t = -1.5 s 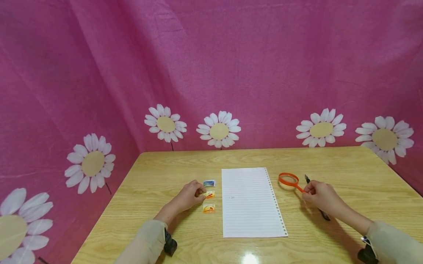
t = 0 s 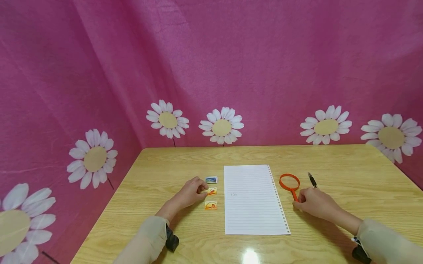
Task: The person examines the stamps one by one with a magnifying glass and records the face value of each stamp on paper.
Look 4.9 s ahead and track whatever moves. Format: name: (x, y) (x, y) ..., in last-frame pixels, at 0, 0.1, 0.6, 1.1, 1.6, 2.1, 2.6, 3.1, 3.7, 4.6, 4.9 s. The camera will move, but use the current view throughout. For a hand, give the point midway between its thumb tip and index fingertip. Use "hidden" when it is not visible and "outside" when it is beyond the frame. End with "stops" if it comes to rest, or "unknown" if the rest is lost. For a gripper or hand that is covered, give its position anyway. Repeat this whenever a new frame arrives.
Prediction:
black pen: (319, 194) (319, 194) (319, 194) (319, 194) (319, 194) (321, 196) (322, 197) (322, 194) (327, 195) (322, 179) (345, 158)
left hand: (211, 189) (211, 189) (211, 189) (217, 193) (227, 206) (233, 219) stops
right hand: (296, 202) (296, 202) (298, 193) (304, 183) (306, 178) (307, 177) (308, 178) (309, 173) (312, 175) (315, 169) (316, 163)

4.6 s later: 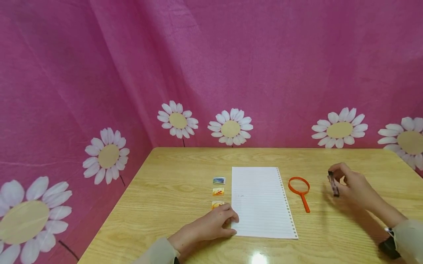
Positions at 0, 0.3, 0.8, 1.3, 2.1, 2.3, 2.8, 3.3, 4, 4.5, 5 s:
black pen: (333, 183) (358, 162) (355, 176) (336, 179) (310, 183) (303, 183) (290, 183) (282, 184) (280, 186) stops

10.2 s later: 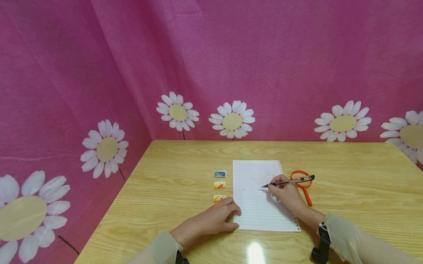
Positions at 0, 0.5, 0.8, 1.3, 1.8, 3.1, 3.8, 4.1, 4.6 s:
black pen: (288, 182) (292, 181) (294, 181) (304, 180) (322, 179) (357, 183) (366, 184) stops
right hand: (270, 183) (272, 180) (274, 180) (281, 178) (295, 175) (326, 177) (334, 175) stops

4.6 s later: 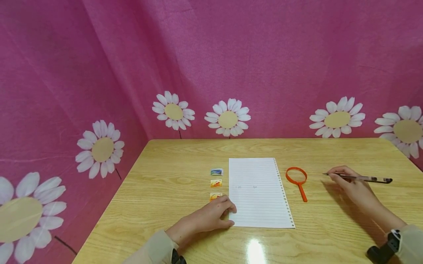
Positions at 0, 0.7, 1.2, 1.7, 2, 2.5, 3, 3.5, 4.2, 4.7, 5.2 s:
black pen: (358, 177) (346, 186) (336, 190) (329, 193) stops
right hand: (325, 172) (333, 166) (325, 169) (315, 172) (313, 174) (312, 175) (312, 173) (309, 179) (306, 187) (304, 192) (300, 192)

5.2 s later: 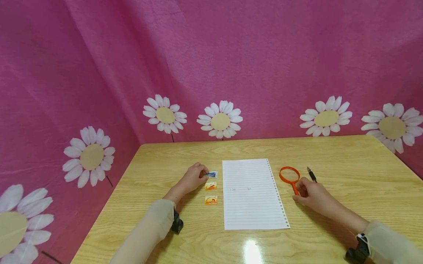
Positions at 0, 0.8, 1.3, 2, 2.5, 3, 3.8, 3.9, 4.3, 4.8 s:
orange magnifying glass: (292, 181) (291, 179) (291, 178) (287, 173) (284, 173) (277, 172) (267, 173) (266, 173) (259, 172) (251, 172)
right hand: (294, 191) (299, 190) (301, 187) (298, 182) (295, 182) (289, 181) (280, 180) (278, 180) (272, 178) (264, 177)

